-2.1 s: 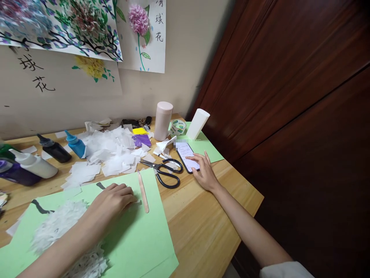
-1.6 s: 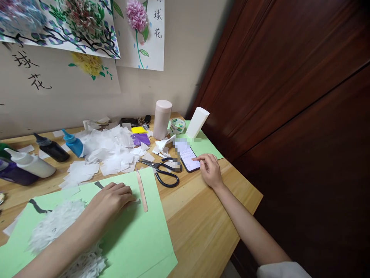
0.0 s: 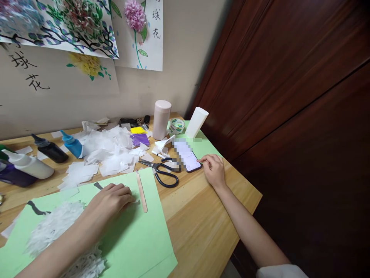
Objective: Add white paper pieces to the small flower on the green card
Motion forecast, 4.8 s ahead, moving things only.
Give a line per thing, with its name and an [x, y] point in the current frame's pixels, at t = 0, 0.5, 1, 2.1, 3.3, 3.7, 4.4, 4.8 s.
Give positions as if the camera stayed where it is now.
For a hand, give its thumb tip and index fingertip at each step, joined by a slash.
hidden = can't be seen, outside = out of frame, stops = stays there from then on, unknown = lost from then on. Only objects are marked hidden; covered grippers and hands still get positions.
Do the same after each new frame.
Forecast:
right hand: [207, 161]/[199, 163] [195, 163]/[188, 156] [198, 162]/[190, 157] [206, 161]/[196, 161] [206, 162]/[195, 160] [194, 165]/[185, 157] [204, 163]/[193, 161] [204, 162]/[194, 158]

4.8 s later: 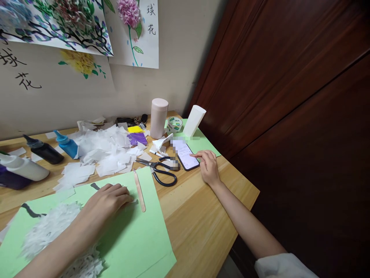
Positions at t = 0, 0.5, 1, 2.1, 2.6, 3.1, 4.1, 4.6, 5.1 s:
right hand: [202, 160]/[192, 157] [205, 161]/[195, 160] [201, 162]/[189, 160] [197, 163]/[186, 159] [195, 165]/[184, 160] [203, 161]/[194, 162] [191, 167]/[182, 157] [200, 161]/[193, 163] [200, 164]/[192, 166]

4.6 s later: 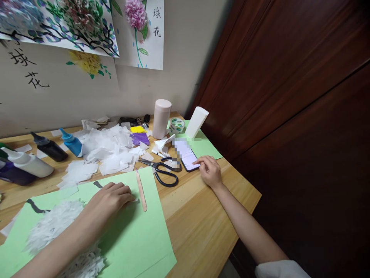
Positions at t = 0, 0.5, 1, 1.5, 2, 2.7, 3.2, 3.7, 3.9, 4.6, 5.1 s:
right hand: [202, 163]/[195, 164] [202, 165]/[194, 167] [202, 162]/[194, 163] [204, 160]/[197, 160] [196, 166]/[186, 164] [203, 161]/[195, 160] [202, 163]/[193, 161] [194, 165]/[186, 158] [199, 162]/[192, 157] [204, 161]/[195, 160] [208, 160]/[201, 162]

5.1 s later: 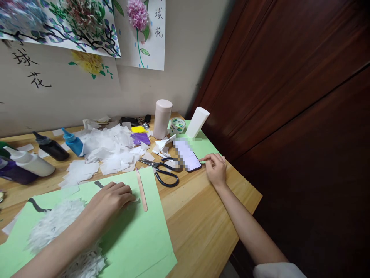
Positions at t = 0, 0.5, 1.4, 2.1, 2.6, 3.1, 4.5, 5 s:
right hand: [209, 160]/[202, 162] [209, 161]/[203, 163] [207, 162]/[202, 164] [208, 162]/[202, 164] [203, 163]/[195, 159] [203, 163]/[194, 159] [203, 161]/[196, 160] [202, 167]/[195, 169]

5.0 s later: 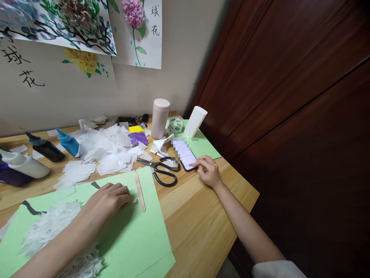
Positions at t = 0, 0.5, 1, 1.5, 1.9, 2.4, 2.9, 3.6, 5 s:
right hand: [200, 166]/[193, 168] [203, 162]/[195, 163] [202, 162]/[193, 162] [198, 163]/[189, 160] [196, 164]/[186, 161] [193, 164]/[185, 156] [204, 159]/[196, 156] [200, 161]/[190, 157] [197, 159]/[189, 156]

